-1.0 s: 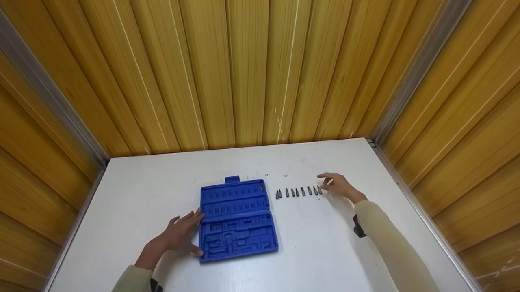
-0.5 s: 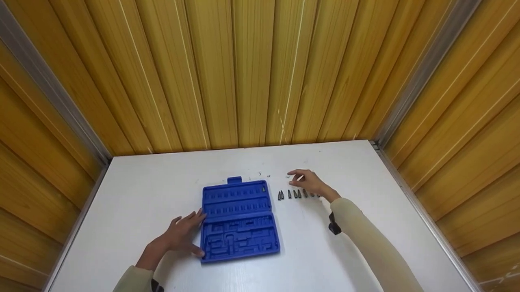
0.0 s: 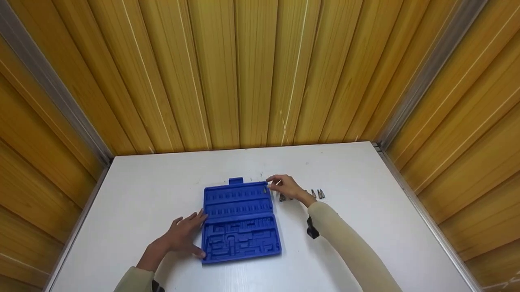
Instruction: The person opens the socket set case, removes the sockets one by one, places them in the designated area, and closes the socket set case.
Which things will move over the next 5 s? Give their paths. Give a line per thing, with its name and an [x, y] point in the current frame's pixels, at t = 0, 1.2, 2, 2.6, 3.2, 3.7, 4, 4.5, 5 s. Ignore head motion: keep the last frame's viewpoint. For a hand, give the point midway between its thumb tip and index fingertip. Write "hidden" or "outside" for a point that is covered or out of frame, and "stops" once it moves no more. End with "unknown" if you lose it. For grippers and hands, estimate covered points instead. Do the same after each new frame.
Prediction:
small metal bit socket: [266, 191] [266, 185] [267, 183] [289, 180] [313, 181] [328, 181] [335, 184] [336, 191] [329, 193]
right hand: [273, 187] [267, 191] [269, 187] [291, 183] [317, 181] [331, 184] [337, 187] [340, 194] [332, 196]

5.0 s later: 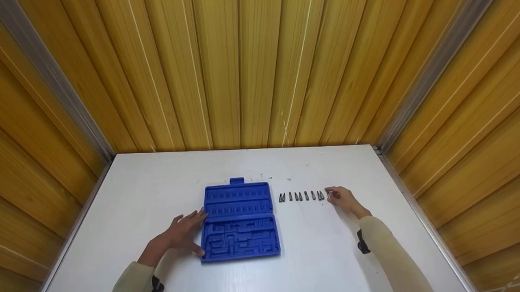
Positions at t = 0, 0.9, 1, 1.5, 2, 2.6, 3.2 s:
left hand: [208, 236] [208, 235] [208, 234] [205, 218] [195, 199] [208, 205] [209, 206]
right hand: [331, 197] [337, 196] [338, 195] [335, 186] [331, 182] [296, 190] [275, 200]

